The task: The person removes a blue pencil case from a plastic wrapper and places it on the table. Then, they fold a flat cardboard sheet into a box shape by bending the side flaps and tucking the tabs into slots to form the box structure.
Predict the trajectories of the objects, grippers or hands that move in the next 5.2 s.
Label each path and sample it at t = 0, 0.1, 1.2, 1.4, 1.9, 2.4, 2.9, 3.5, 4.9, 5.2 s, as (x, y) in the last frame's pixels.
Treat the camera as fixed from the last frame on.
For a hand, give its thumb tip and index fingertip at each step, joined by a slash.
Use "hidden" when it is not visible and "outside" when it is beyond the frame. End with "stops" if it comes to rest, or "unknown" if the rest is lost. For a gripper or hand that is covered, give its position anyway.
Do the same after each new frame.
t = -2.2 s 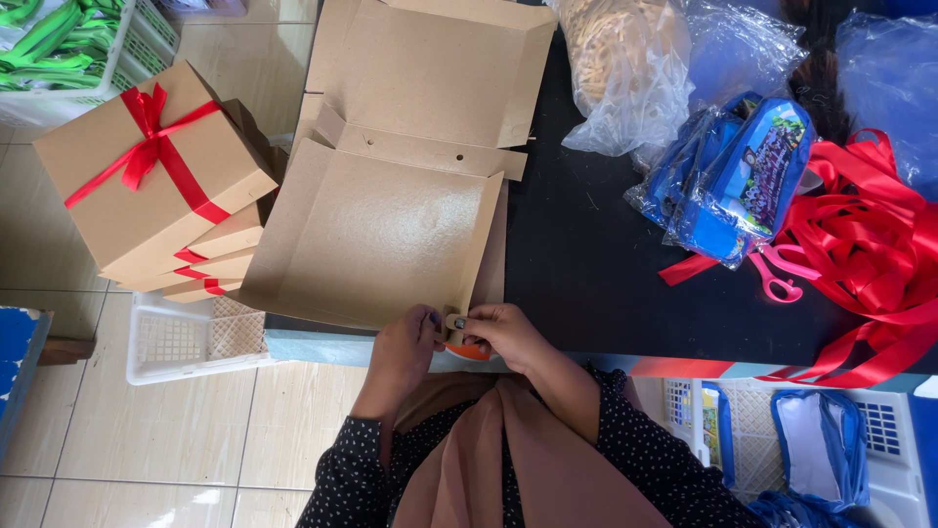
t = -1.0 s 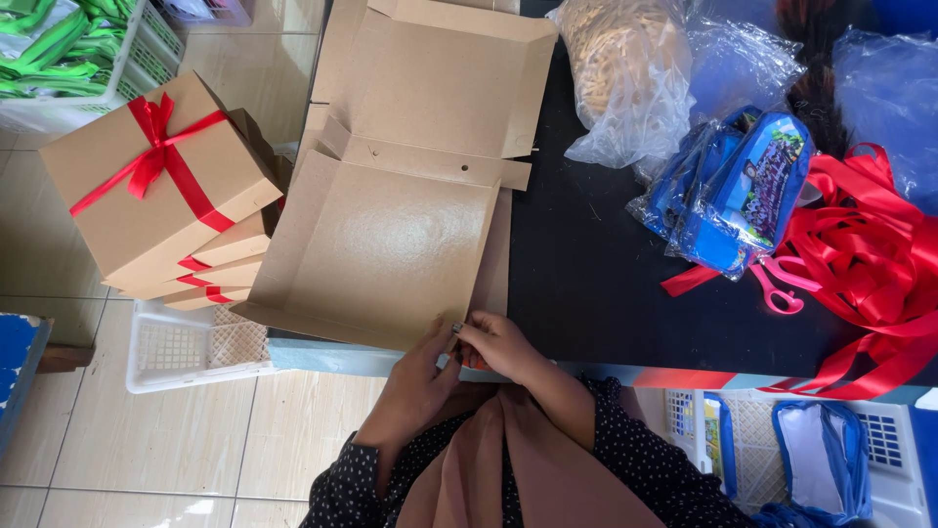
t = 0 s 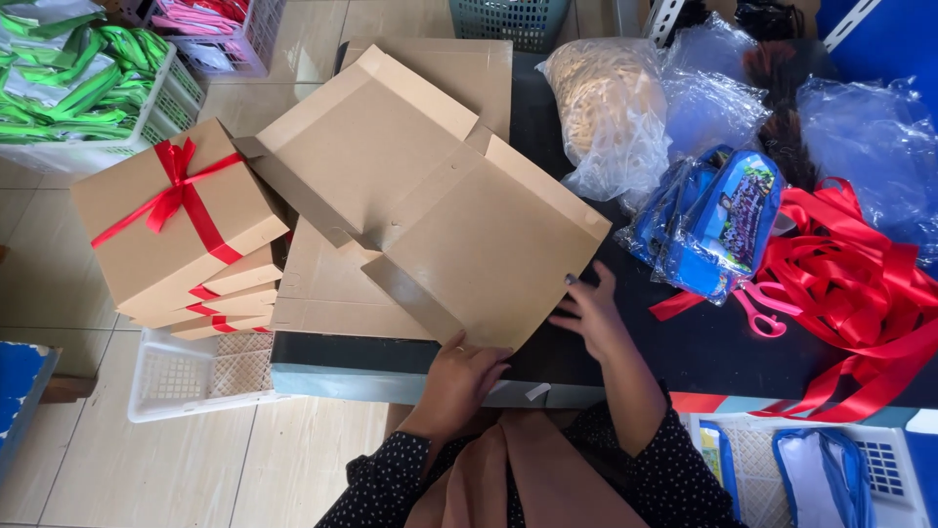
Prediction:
brown cardboard box blank with two holes: (428, 205) (429, 208) (451, 223) (441, 225) (352, 267) (360, 274) stops
left hand: (504, 365)/(508, 355) (524, 377)/(526, 363) (361, 247)/(352, 244) (357, 251)/(352, 242) (346, 367)/(329, 362) (449, 356)/(448, 346) (536, 361)/(538, 343) (546, 353)/(539, 336) (526, 313)/(530, 309) (529, 310)/(533, 310)
right hand: (564, 274)/(590, 262) (556, 290)/(590, 266) (587, 340)/(619, 290) (580, 332)/(613, 283) (551, 254)/(548, 237) (570, 273)/(551, 268) (571, 339)/(567, 332) (557, 337)/(554, 329) (544, 331)/(539, 331) (547, 332)/(542, 335)

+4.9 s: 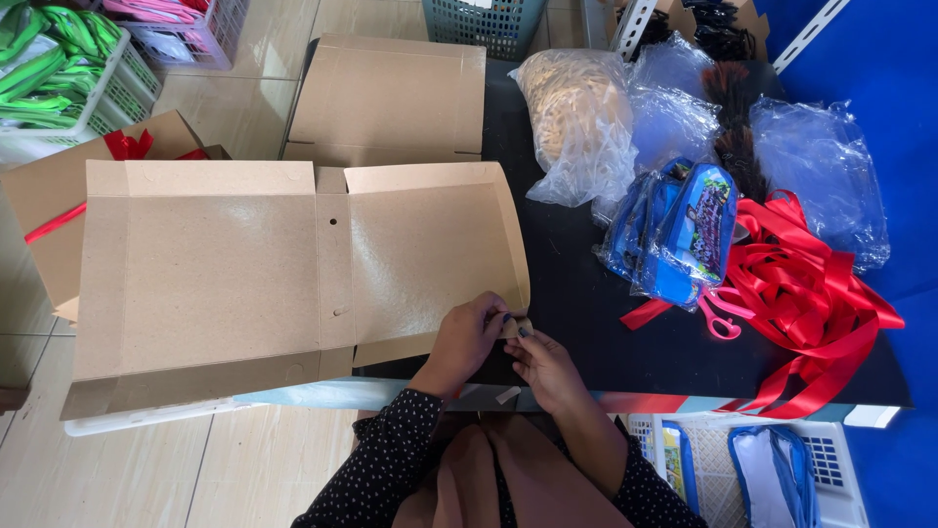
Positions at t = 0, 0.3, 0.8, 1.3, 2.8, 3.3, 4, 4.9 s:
brown cardboard box blank with two holes: (330, 270) (333, 270) (335, 272) (337, 273) (327, 303) (327, 308) (376, 291) (384, 259)
left hand: (501, 317)/(505, 313) (504, 314)/(508, 315) (504, 309)/(509, 315) (509, 313)/(511, 317) (513, 326)/(511, 312) (512, 333)/(513, 339) (420, 404)/(412, 363) (420, 375)/(434, 352)
right hand: (518, 335)/(513, 336) (521, 337)/(516, 339) (522, 338)/(519, 340) (523, 336)/(520, 340) (523, 330)/(521, 338) (528, 336)/(536, 319) (502, 321)/(507, 290) (468, 308)/(481, 287)

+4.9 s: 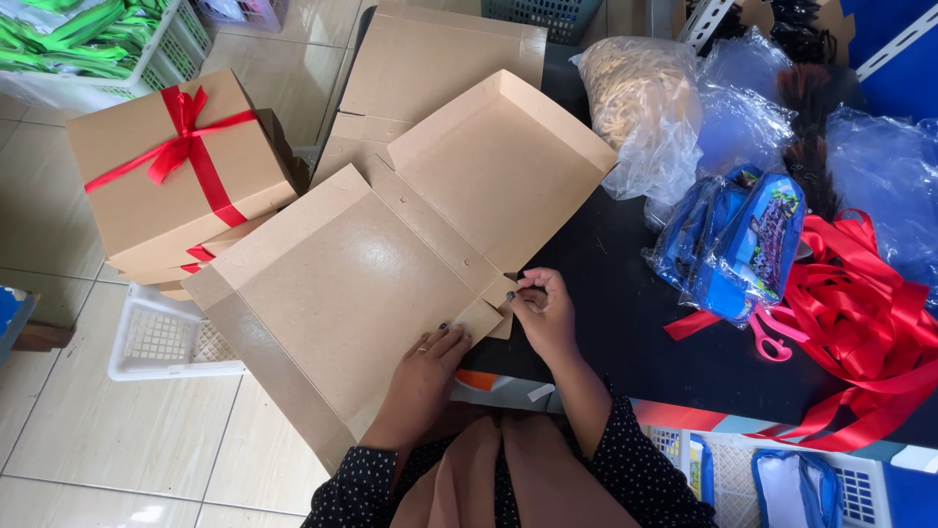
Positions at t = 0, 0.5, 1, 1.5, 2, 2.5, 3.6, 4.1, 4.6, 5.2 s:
brown cardboard box blank with two holes: (431, 239) (446, 220) (445, 216) (451, 211) stops
left hand: (457, 361)/(473, 339) (478, 336)/(494, 317) (488, 329)/(485, 278) (478, 286)/(485, 270) (469, 285)/(481, 281) (473, 292)/(481, 292) (470, 288)/(479, 295) (477, 293)/(482, 288) (477, 298)/(484, 293) (409, 400)/(417, 361)
right hand: (511, 298)/(526, 278) (513, 274)/(516, 265) (486, 299)/(480, 295) (493, 299)/(478, 288) (503, 330)/(505, 320) (486, 305)/(485, 305) (485, 311)/(485, 314) (485, 310)/(489, 313) (486, 305)/(495, 310) (512, 277)/(507, 293)

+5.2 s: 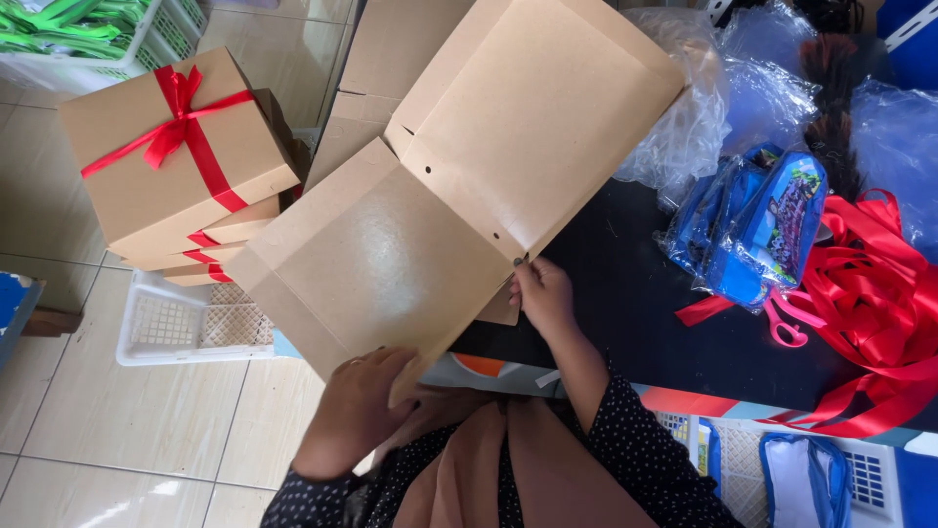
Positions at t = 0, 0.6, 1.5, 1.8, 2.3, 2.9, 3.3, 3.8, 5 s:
brown cardboard box blank with two holes: (460, 202) (458, 203) (452, 162) (453, 164) (455, 167) (454, 163) (455, 163) (456, 165) (440, 170)
left hand: (413, 392)/(421, 352) (405, 420)/(413, 396) (443, 334)/(441, 338) (440, 330)/(443, 330) (444, 326)/(447, 327) (449, 323)/(454, 325) (456, 326)/(460, 317) (462, 333)/(468, 326) (483, 343)/(491, 317)
right hand: (518, 265)/(513, 282) (443, 364)/(462, 362) (470, 331)/(468, 330) (469, 336)/(465, 334) (471, 342)/(466, 339) (474, 339)/(473, 336) (474, 336)/(480, 333) (469, 333)/(474, 334) (478, 326)/(491, 334)

